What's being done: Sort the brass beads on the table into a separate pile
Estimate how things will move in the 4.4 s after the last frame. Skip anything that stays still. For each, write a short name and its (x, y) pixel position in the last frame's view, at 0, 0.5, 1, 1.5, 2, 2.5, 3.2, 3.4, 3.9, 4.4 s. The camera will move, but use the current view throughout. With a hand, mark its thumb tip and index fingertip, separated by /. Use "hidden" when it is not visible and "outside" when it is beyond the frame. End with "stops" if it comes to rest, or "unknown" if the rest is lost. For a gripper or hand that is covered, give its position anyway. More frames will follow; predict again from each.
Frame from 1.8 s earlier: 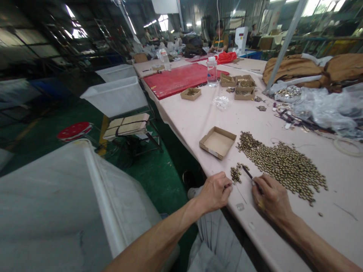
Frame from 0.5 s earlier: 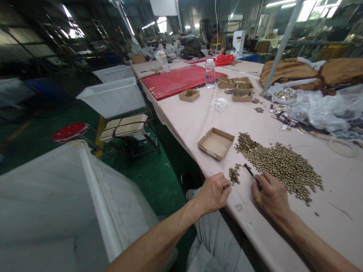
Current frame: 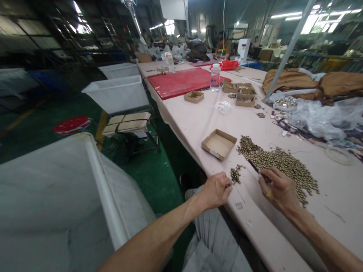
thin black sorting tool: (256, 168) (243, 173) (245, 171) (248, 171) (248, 170) (248, 170) (252, 165) (243, 171) stops
right hand: (262, 178)/(260, 174) (250, 181)/(247, 178) (250, 180)/(247, 176) (253, 180)/(251, 177) (253, 178)/(251, 175) (253, 177)/(252, 175) (256, 175)/(254, 171) (251, 182)/(248, 178) (250, 181)/(247, 178) (248, 179)/(245, 177)

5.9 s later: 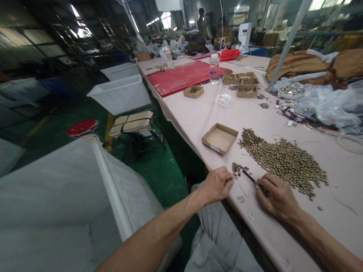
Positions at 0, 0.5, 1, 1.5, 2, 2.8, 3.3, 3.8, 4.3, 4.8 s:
thin black sorting tool: (250, 178) (249, 173) (248, 171) (246, 169) (247, 169) (246, 171) (244, 172) (243, 170) (244, 168) (247, 163)
right hand: (260, 189)/(257, 185) (259, 185)/(256, 182) (256, 182)/(254, 180) (255, 181)/(253, 181) (255, 180)/(253, 179) (255, 181)/(253, 178) (252, 183)/(249, 180) (251, 180)/(248, 178) (250, 177)/(248, 176) (254, 174)/(251, 170)

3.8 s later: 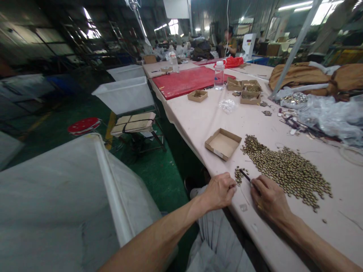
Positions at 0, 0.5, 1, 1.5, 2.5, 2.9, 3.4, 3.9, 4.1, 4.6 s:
thin black sorting tool: (247, 177) (247, 175) (252, 170) (244, 175) (248, 175) (253, 168) (241, 175) (243, 173) (242, 172) (240, 175)
right hand: (255, 187)/(252, 185) (254, 185)/(252, 183) (258, 181)/(255, 177) (253, 184)/(250, 182) (257, 187)/(254, 185) (259, 179)/(256, 177) (255, 184)/(248, 179) (256, 183)/(249, 179) (255, 182)/(249, 178) (254, 185)/(247, 180)

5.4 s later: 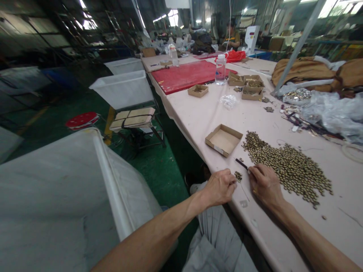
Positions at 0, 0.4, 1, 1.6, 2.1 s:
thin black sorting tool: (243, 165) (246, 163) (240, 185) (247, 175) (254, 172)
left hand: (235, 186)/(235, 188) (236, 186)/(236, 187) (233, 178)/(232, 175) (230, 181)/(228, 179) (180, 268)/(186, 248)
right hand: (253, 175)/(249, 172) (255, 174)/(252, 171) (252, 196)/(248, 190) (255, 184)/(252, 181) (261, 182)/(257, 179)

